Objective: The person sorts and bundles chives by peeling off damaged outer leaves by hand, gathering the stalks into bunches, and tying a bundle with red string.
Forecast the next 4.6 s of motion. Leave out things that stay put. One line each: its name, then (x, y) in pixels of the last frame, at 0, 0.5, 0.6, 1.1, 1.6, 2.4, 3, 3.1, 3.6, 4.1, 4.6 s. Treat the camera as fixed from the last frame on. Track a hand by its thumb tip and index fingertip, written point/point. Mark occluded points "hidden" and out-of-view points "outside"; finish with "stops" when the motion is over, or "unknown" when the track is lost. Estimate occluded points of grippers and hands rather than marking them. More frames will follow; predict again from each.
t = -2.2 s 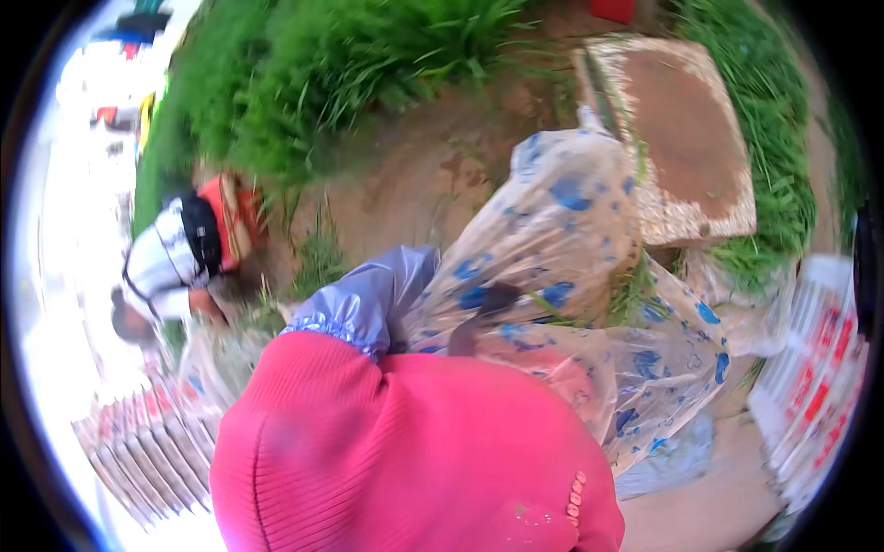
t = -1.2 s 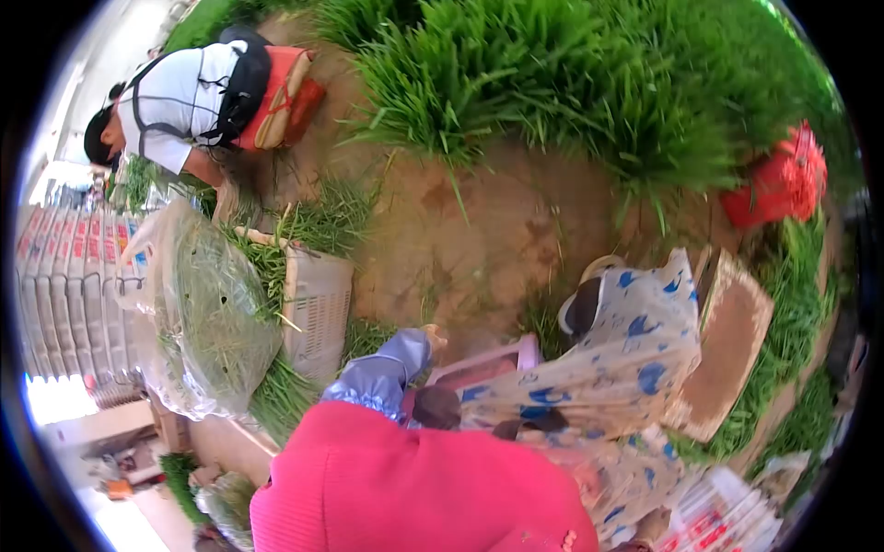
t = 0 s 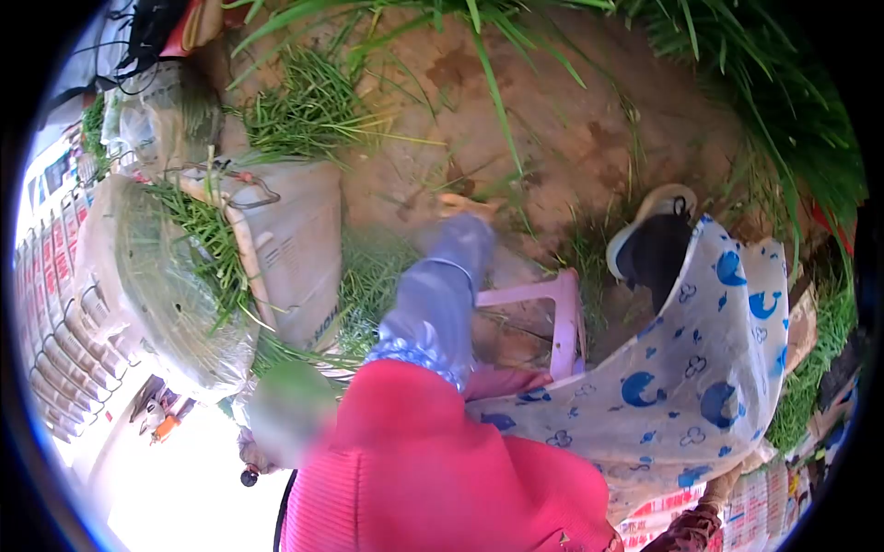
pink plastic stool: (539, 315) (560, 321) (563, 323) hidden hidden hidden hidden hidden hidden hidden hidden
clear plastic sheet: (676, 435) (676, 435) (676, 435) (676, 435) (676, 435) (676, 435) (676, 435) (676, 435) (676, 435) (667, 452) (647, 420)
left hand: (494, 208)/(440, 195) (536, 283)/(543, 264) (547, 272)/(553, 255) (570, 292)/(581, 281) (555, 228)/(558, 221) (771, 224)/(798, 215) (695, 172)/(714, 179) (676, 167)/(696, 170) (635, 185)/(638, 162) (817, 310)/(812, 268) (673, 402)/(699, 395)
right hand: (727, 456)/(737, 446) (718, 446)/(724, 434) (706, 447)/(710, 436) (689, 438)/(693, 428) (735, 422)/(748, 417) (771, 360)/(781, 359) (771, 363)/(783, 368) (773, 365)/(786, 370) (775, 368)/(786, 370) (681, 437)/(682, 431) (663, 406)/(654, 404)

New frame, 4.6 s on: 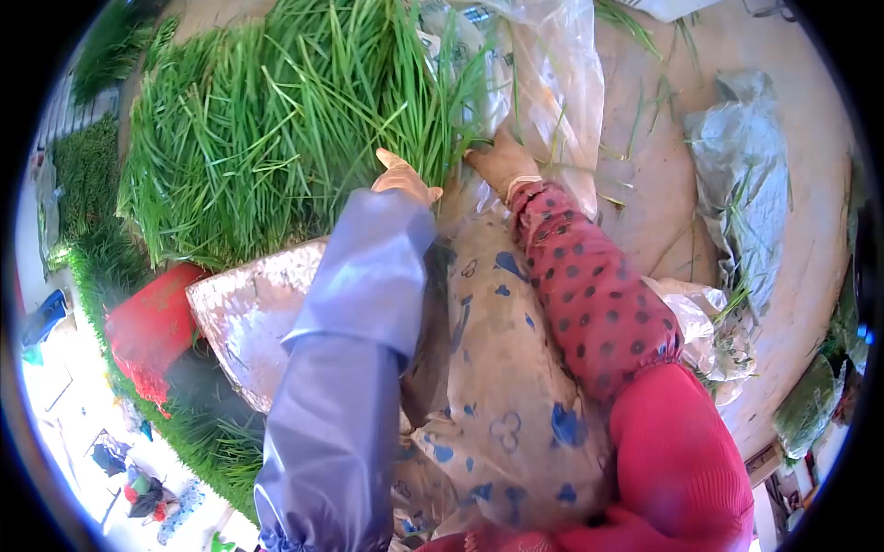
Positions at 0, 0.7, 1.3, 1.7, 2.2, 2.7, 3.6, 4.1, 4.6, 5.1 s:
clear plastic sheet: (536, 83) (531, 124) (521, 125) (522, 130) (525, 137) (532, 132) (524, 128) stops
bunch of chives: (421, 97) (421, 111) (398, 113) (410, 117) (434, 120) (414, 115) (387, 116) (386, 111) (380, 108) (433, 113)
left hand: (440, 196)/(384, 151) (435, 168)/(396, 163) (410, 174)/(370, 163) (427, 169)/(369, 153) (477, 177)/(397, 143) (412, 163)/(371, 131) (374, 137)/(376, 142) (386, 135)/(384, 142) (386, 113)/(383, 132) (426, 91)/(413, 110)
right hand: (475, 151)/(500, 133) (515, 154)/(524, 154) (470, 160)/(477, 144) (456, 215)/(459, 212) (476, 214)/(474, 204) (484, 204)/(476, 198) (420, 189)/(416, 191) (375, 188)/(381, 177) (412, 178)/(409, 177) (414, 130)/(398, 140)

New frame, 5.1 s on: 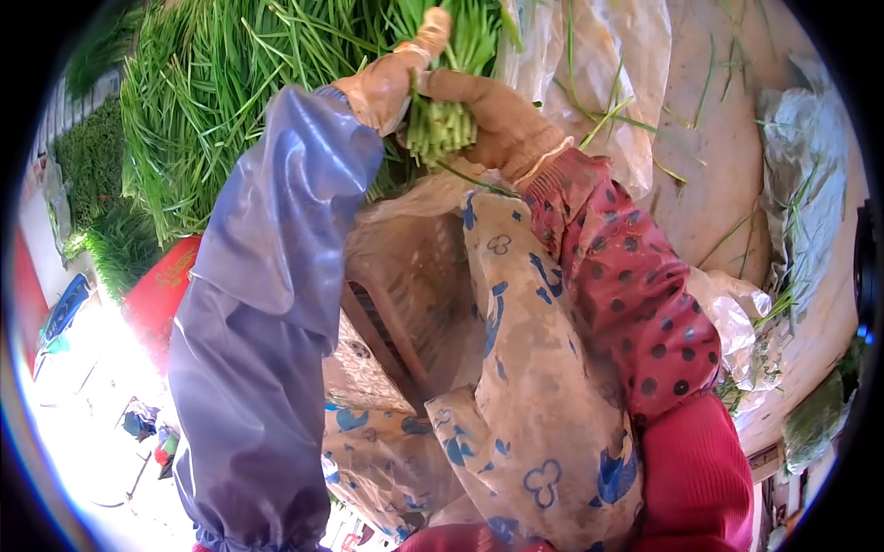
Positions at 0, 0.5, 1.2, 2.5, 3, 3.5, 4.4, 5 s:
bunch of chives: (449, 55) (466, 32) (467, 18) (476, 37) (438, 25) (493, 37) (441, 70) (321, 85)
left hand: (437, 26)/(425, 52) (431, 118)/(428, 98) (318, 91)/(352, 47) (441, 143)/(453, 104) (483, 154)/(481, 121) (531, 132)/(499, 98) (492, 160)/(482, 136) (486, 211)/(450, 127)
right hand: (422, 79)/(403, 91) (496, 89)/(464, 87) (519, 75)/(467, 70) (518, 138)/(465, 111) (569, 142)/(505, 107) (543, 197)/(534, 143) (563, 126)/(544, 100) (444, 181)/(445, 60)

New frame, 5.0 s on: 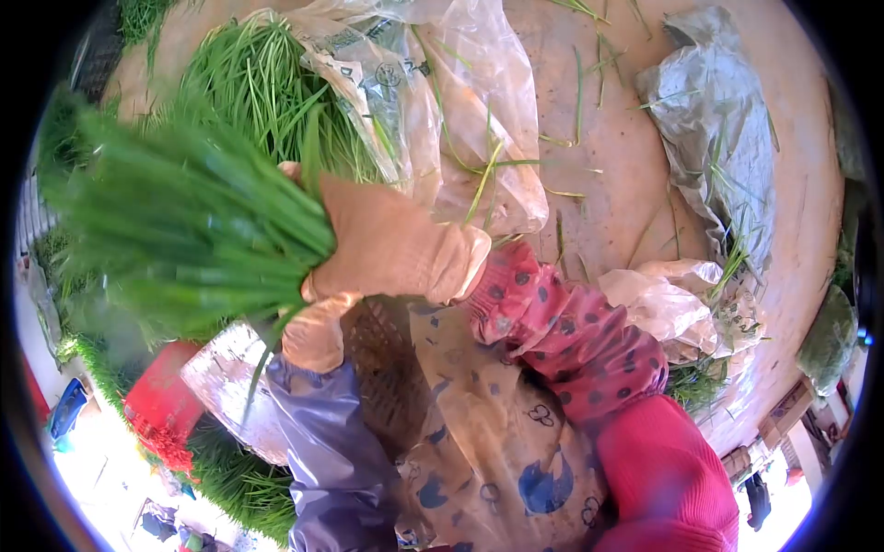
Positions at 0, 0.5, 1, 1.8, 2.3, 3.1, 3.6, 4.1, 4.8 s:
bunch of chives: (235, 235) (261, 250) (292, 251) (430, 78) (662, 294) outside outside outside outside
left hand: (364, 291)/(330, 235) (428, 286)/(373, 210) (502, 255)/(457, 141) (334, 503)/(255, 445) outside outside outside outside outside
right hand: (312, 283)/(305, 194) (382, 270)/(360, 152) (401, 243)/(384, 133) (353, 77)/(373, 24) unknown

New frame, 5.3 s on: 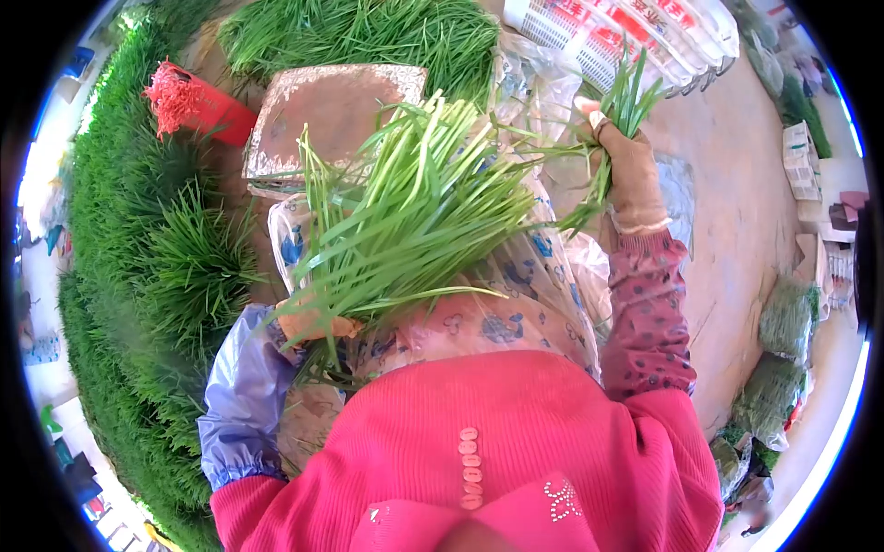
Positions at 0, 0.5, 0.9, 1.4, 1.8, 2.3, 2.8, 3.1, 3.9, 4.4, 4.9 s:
bunch of chives: (398, 235) (392, 255) (425, 257) (415, 267) (424, 273) (403, 250) (386, 247) (386, 256) (334, 276) (338, 266) (354, 264)
handful of damaged chive leaves: (617, 121) (477, 160) (580, 120) (523, 162) (648, 151) hidden hidden hidden hidden hidden hidden
left hand: (358, 334)/(366, 292) (350, 302)/(370, 290) (364, 334)/(388, 316) (347, 340)/(364, 315) (343, 328)/(372, 291) (342, 292)/(353, 232) (303, 266)/(351, 235) (298, 284)/(346, 247) (286, 314)/(306, 279) (289, 315)/(308, 277) (298, 316)/(304, 287)
right hand: (596, 122)/(587, 113) (483, 191)/(486, 173) (553, 150)/(554, 156) (545, 179)/(551, 170) (639, 157)/(648, 145) (469, 208)/(469, 183) (531, 162)/(520, 140) (578, 149)/(573, 140) (440, 224)/(449, 218) (398, 289)/(402, 269) (499, 164)/(487, 154)

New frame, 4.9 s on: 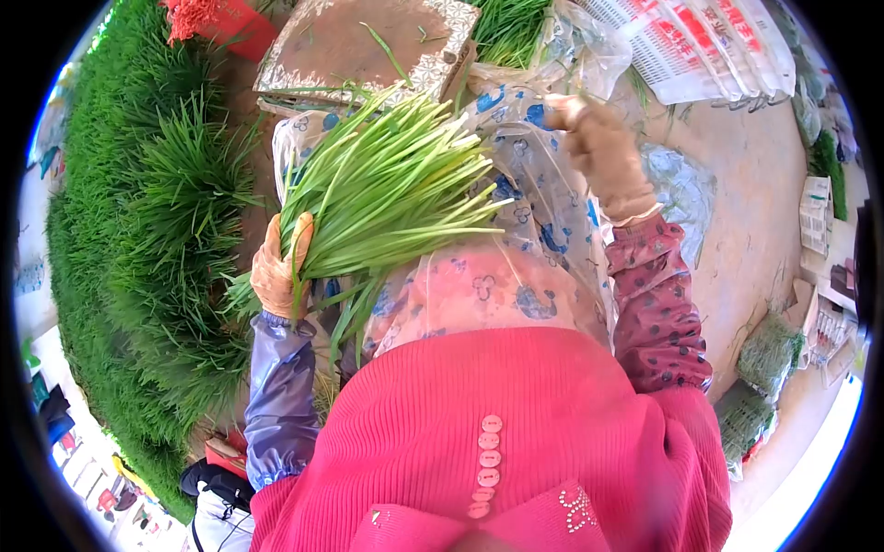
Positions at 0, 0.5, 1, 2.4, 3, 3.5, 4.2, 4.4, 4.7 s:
bunch of chives: (373, 196) (375, 201) (377, 199) (339, 225) (346, 218) (340, 222) (325, 231) (328, 231) (335, 222)
right hand: (567, 119)/(553, 106) (546, 117)/(542, 106) (515, 165)/(507, 131) (383, 171)/(370, 153) (461, 252)/(441, 227) (408, 191)/(403, 183) (359, 198)/(344, 185) (365, 170)/(363, 162) (395, 159)/(397, 167)

